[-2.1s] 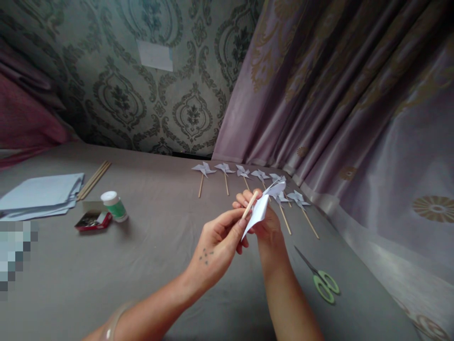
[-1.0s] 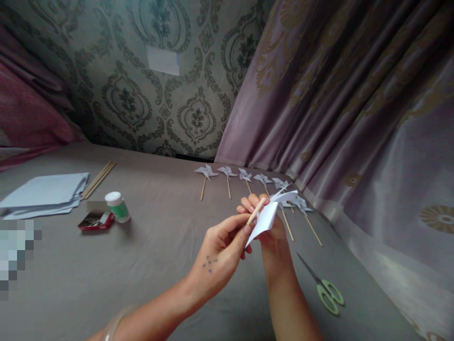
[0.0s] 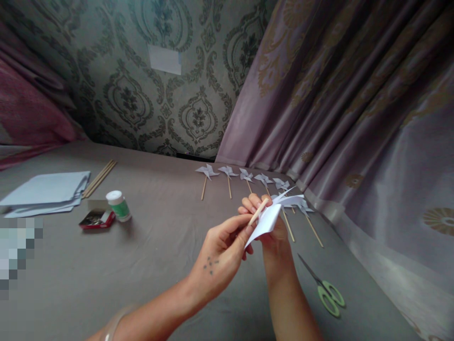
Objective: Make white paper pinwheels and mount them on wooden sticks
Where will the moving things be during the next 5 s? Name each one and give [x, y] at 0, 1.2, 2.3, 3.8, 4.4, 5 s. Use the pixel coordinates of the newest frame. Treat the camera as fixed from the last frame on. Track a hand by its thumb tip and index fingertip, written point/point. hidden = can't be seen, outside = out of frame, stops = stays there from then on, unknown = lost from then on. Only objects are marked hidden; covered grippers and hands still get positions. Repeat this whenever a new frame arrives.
white paper pinwheel on a wooden stick: [271, 211] [244, 195] [214, 224] [221, 215] [224, 207] [196, 241]
left hand: [261, 226]/[265, 219] [240, 214]/[239, 226] [212, 228]/[210, 213] [220, 245]/[215, 238] [217, 254]/[216, 253] [214, 280]/[206, 287]
right hand: [267, 204]/[265, 212] [243, 197]/[240, 197] [212, 226]/[219, 227] [221, 213]/[226, 218] [224, 204]/[223, 207] [214, 212]/[214, 223]

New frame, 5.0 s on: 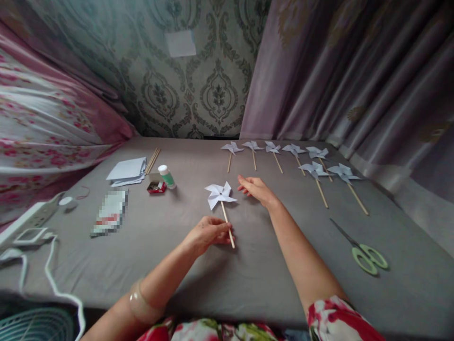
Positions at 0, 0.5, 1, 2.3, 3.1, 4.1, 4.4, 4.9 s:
left hand: [238, 224]/[233, 230] [212, 200]/[210, 205] [213, 200]/[214, 196] [216, 202]/[216, 195] [219, 201]/[216, 195] stops
right hand: [236, 178]/[238, 188] [237, 193]/[233, 192] [233, 197]/[231, 193] [228, 201]/[227, 194] [226, 200]/[228, 195] [225, 193]/[221, 185] [224, 193]/[221, 187] [224, 194]/[222, 189]

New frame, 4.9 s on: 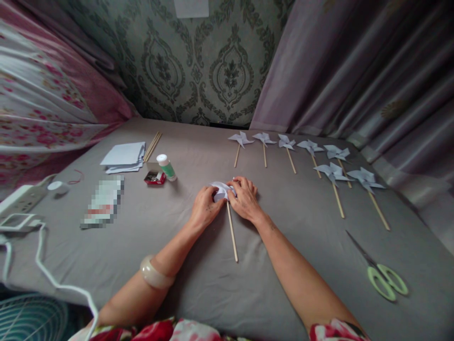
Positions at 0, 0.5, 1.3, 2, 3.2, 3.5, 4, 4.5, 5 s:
white paper pinwheel on a wooden stick: [225, 193] [227, 194] [239, 154] [246, 152] [255, 160] [254, 160] [240, 152] [224, 149] [244, 156]
left hand: [224, 199]/[220, 191] [224, 198]/[218, 191] [221, 192]/[222, 192] [231, 201]/[230, 201] [235, 204]/[235, 205] [234, 203]/[235, 204] [233, 202]/[232, 200] [234, 204]/[232, 200] [240, 211]/[237, 206]
right hand: [229, 191]/[226, 186] [245, 184]/[241, 181] [226, 192]/[230, 202] [242, 175]/[243, 183] [286, 172]/[282, 153] [269, 192]/[257, 191] [252, 201]/[248, 208] [230, 194]/[229, 193] [247, 197]/[245, 197]

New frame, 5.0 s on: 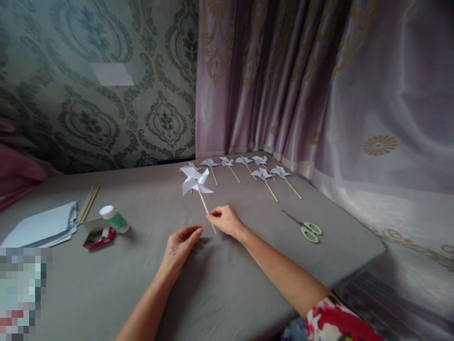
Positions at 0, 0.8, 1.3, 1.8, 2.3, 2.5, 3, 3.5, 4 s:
white paper pinwheel on a wooden stick: [196, 184] [242, 170] [241, 173] [242, 177] stops
left hand: [204, 230]/[203, 229] [204, 231]/[204, 232] [204, 232]/[204, 233] [204, 231]/[204, 233] [201, 235]/[205, 235] [201, 236]/[206, 236] [200, 243]/[205, 242] [61, 239]/[69, 236] [33, 250]/[42, 239]
right hand: [208, 216]/[208, 217] [251, 187]/[251, 189] [251, 189]/[252, 191] [254, 193]/[253, 195] [254, 195]/[255, 197] [254, 196]/[255, 198] [254, 196]/[255, 196] [243, 204]/[246, 210] [203, 238]/[203, 240]

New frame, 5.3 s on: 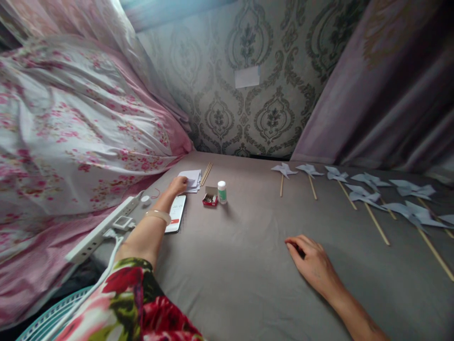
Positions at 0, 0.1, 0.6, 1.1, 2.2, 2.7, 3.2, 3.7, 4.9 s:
white paper square: [189, 177] [189, 176] [206, 146] [289, 209] [301, 223] [288, 217] [284, 216] [283, 213] [277, 205]
green-handled scissors: outside outside outside outside outside outside outside outside [303, 264]
left hand: [189, 180]/[189, 182] [183, 174]/[185, 175] [199, 157]/[199, 152] [282, 217]/[284, 205] [302, 241]/[292, 242] [294, 234]/[284, 232] [289, 231]/[282, 229] [288, 229]/[280, 228] [287, 224]/[279, 224]
right hand: [289, 244]/[285, 244] [289, 243]/[285, 244] [290, 242]/[284, 242] [298, 239]/[292, 235] [317, 233]/[314, 239] outside outside outside [288, 266]/[297, 276]

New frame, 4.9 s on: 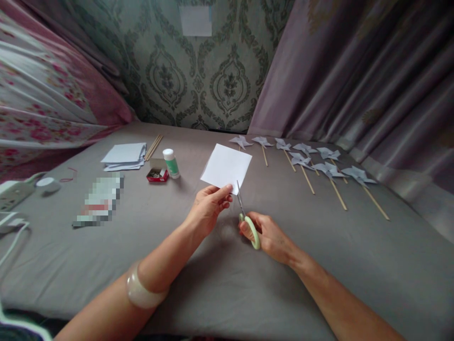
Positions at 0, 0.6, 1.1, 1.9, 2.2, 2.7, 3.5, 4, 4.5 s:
left hand: [236, 186]/[230, 189] [236, 186]/[232, 189] [237, 187]/[233, 189] [231, 183]/[225, 181] [234, 185]/[228, 179] [238, 188]/[232, 180] [237, 187]/[231, 181] [234, 185]/[230, 181] [223, 179]/[217, 178]

